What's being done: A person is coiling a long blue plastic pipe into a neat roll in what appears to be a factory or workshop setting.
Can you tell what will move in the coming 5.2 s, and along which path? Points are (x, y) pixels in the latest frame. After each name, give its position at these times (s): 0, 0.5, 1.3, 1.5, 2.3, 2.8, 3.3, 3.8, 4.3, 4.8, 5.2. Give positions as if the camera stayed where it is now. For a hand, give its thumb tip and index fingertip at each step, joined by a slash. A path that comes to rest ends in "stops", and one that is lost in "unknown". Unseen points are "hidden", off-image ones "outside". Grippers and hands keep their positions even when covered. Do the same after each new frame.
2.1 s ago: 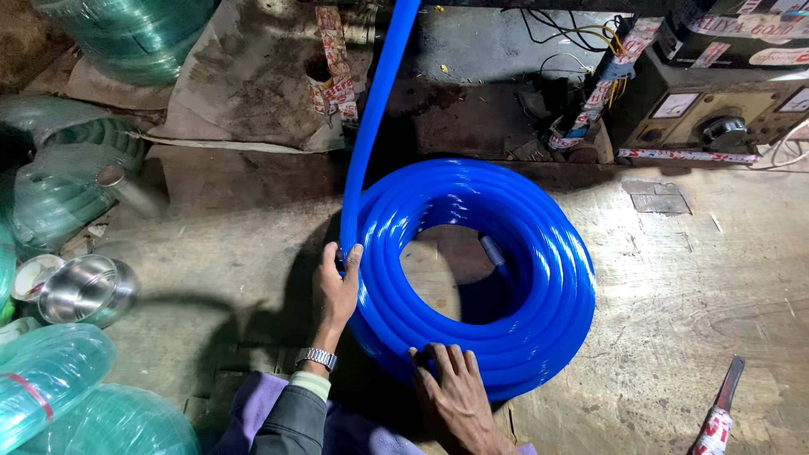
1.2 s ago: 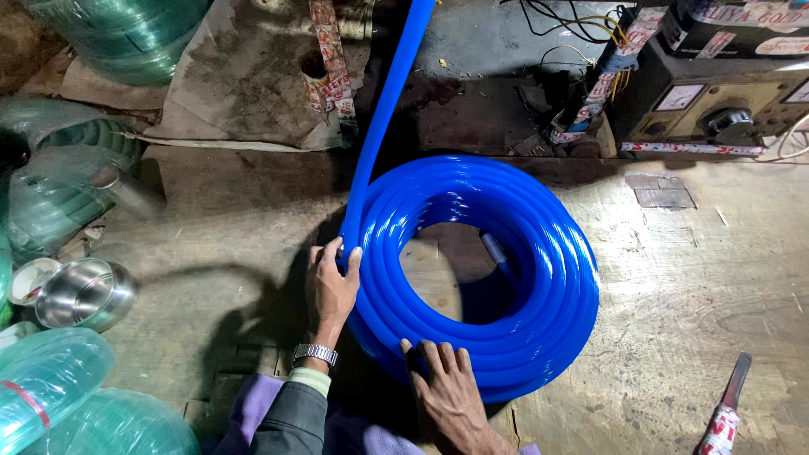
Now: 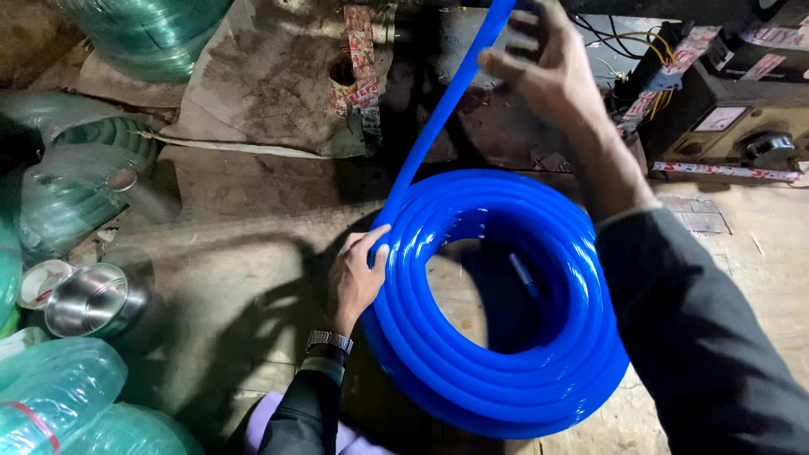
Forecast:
left hand: (383, 247)/(387, 226) (383, 247)/(389, 229) (384, 236)/(390, 218) (393, 223)/(398, 217) (393, 215)/(417, 201) (400, 212)/(418, 202) (399, 215)/(416, 203) (394, 224)/(408, 208) (380, 225)/(392, 212) (384, 265)/(389, 243) (378, 269)/(385, 245)
right hand: (481, 59)/(503, 2) (522, 46)/(541, 9) (551, 99)/(569, 84) (560, 102)/(578, 86) (578, 126)/(601, 115) (573, 139)/(596, 117) (566, 160)/(584, 134) (566, 174)/(585, 154) (574, 190)/(590, 172) (620, 142)/(641, 131) (638, 175)/(648, 159)

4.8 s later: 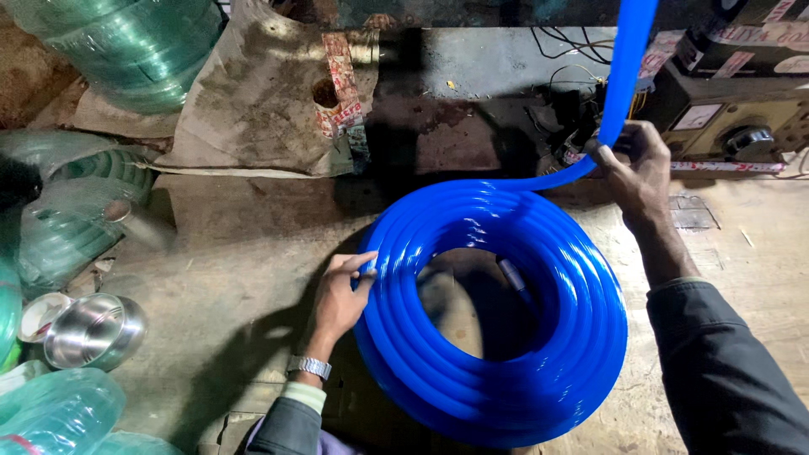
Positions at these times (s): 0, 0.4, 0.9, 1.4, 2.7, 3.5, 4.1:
long blue plastic pipe: (479, 214) (482, 215) (482, 216) (484, 216) (553, 246) (506, 224) (511, 222)
left hand: (372, 276)/(376, 254) (367, 281)/(373, 256) (376, 297)/(370, 271) (361, 293)/(365, 272) (681, 122)/(628, 93) (622, 233)/(642, 194) (647, 272)/(658, 271)
right hand: (590, 144)/(609, 132) (611, 174)/(620, 158) (616, 202)/(647, 189) (611, 218)/(633, 207) (571, 288)/(590, 254) (629, 274)/(630, 251) (643, 271)/(643, 242)

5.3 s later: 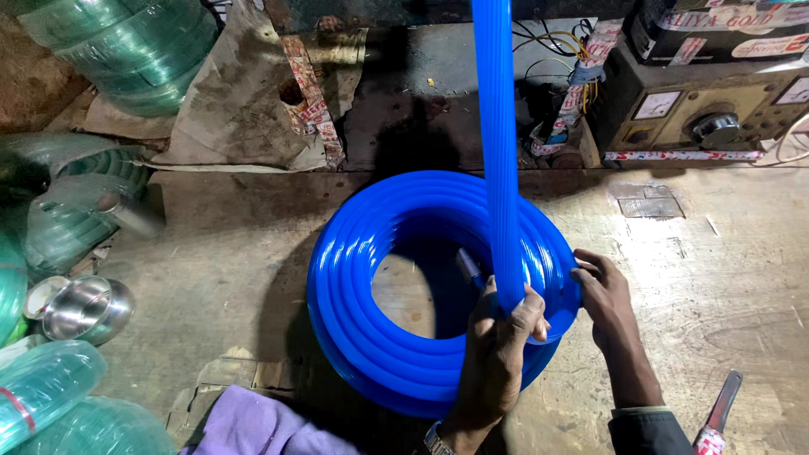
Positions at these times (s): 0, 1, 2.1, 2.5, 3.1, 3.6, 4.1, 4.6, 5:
left hand: (532, 298)/(536, 305) (525, 327)/(542, 355) (441, 232)/(446, 223) (374, 240)/(406, 223) (384, 284)/(421, 292) (384, 299)/(420, 312) (387, 306)/(422, 316) (370, 302)/(407, 310) (383, 308)/(402, 323)
right hand: (574, 270)/(574, 251) (564, 278)/(572, 255) (559, 289)/(571, 267) (561, 294)/(575, 269) (556, 334)/(579, 304) (558, 335)/(576, 303) (571, 337)/(584, 302) (556, 336)/(575, 303) (547, 342)/(573, 303)

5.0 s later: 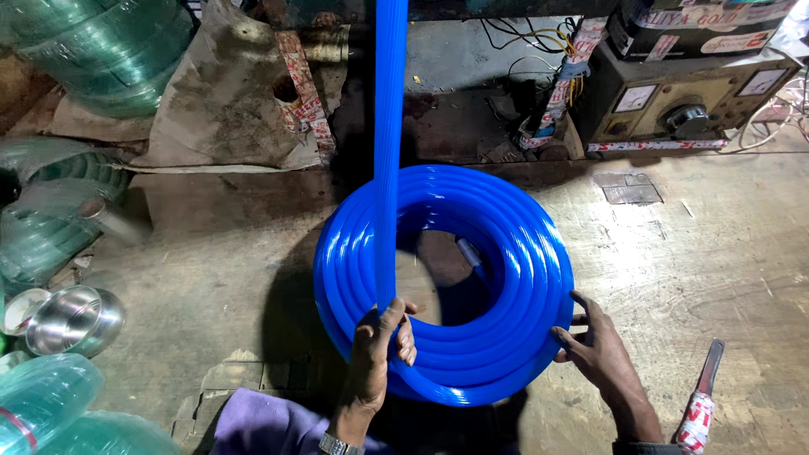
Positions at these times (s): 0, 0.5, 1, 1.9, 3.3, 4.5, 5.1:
long blue plastic pipe: (437, 197) (437, 197) (437, 197) (435, 199) (424, 199) (419, 196) (416, 193)
left hand: (399, 301)/(417, 315) (385, 306)/(390, 329) (352, 285)/(381, 294) (332, 277)/(341, 277) (316, 274)/(320, 280) (317, 264)/(306, 256) (314, 245)/(307, 235)
right hand: (551, 325)/(571, 288) (545, 330)/(570, 293) (526, 361)/(567, 331) (479, 402)/(475, 381) (424, 396)/(407, 381) (391, 388)/(381, 364) (357, 367)/(348, 347)

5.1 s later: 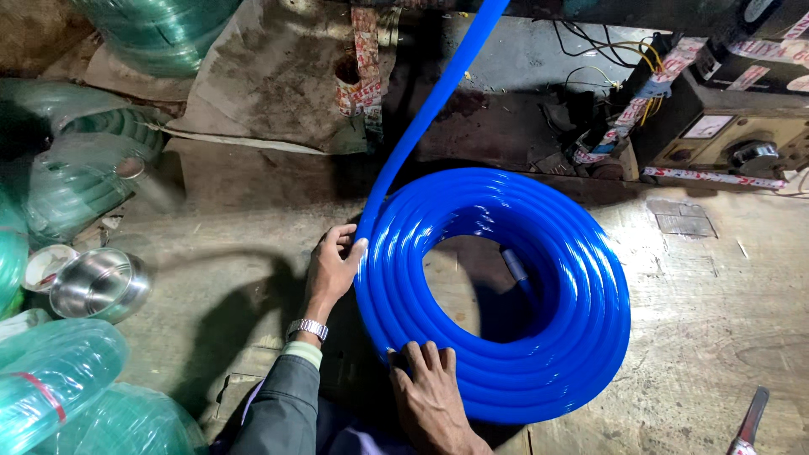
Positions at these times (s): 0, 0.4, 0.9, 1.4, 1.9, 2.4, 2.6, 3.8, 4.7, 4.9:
left hand: (363, 241)/(355, 228) (366, 239)/(359, 227) (368, 231)/(366, 213) (372, 226)/(370, 209) (380, 211)/(388, 193) (378, 213)/(387, 198) (380, 209)/(392, 198) (395, 196)/(415, 183) stops
right hand: (401, 376)/(392, 354) (401, 370)/(392, 346) (433, 284)/(440, 263) (515, 38)/outside (550, 47)/(556, 26) (561, 79)/(570, 68) (580, 82)/(585, 65) (572, 131)/(583, 116) (590, 152)/(600, 138) (584, 160)/(588, 145)

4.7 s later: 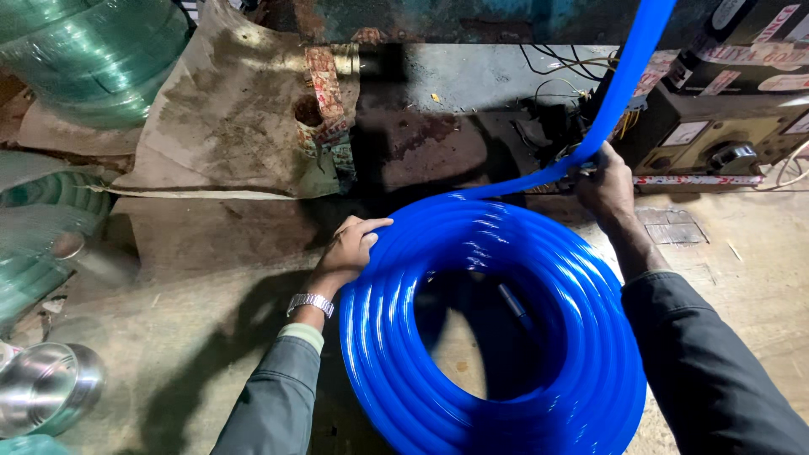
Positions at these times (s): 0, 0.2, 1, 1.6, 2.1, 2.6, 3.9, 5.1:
long blue plastic pipe: (480, 234) (480, 233) (483, 235) (483, 238) (483, 247) (488, 247) (496, 246) (510, 242)
left hand: (373, 235)/(390, 219) (374, 237)/(389, 221) (360, 251)/(376, 235) (355, 285)/(363, 258) (336, 321)/(346, 296) (351, 333)/(350, 303) (657, 262)/(656, 260) (590, 296)/(578, 291)
right hand: (571, 172)/(579, 156) (565, 180)/(567, 164) (565, 202)/(570, 183) (579, 176)/(590, 173) (656, 174)/(673, 147) (658, 217)/(675, 208) (600, 303)/(610, 279) (610, 331)/(621, 307)

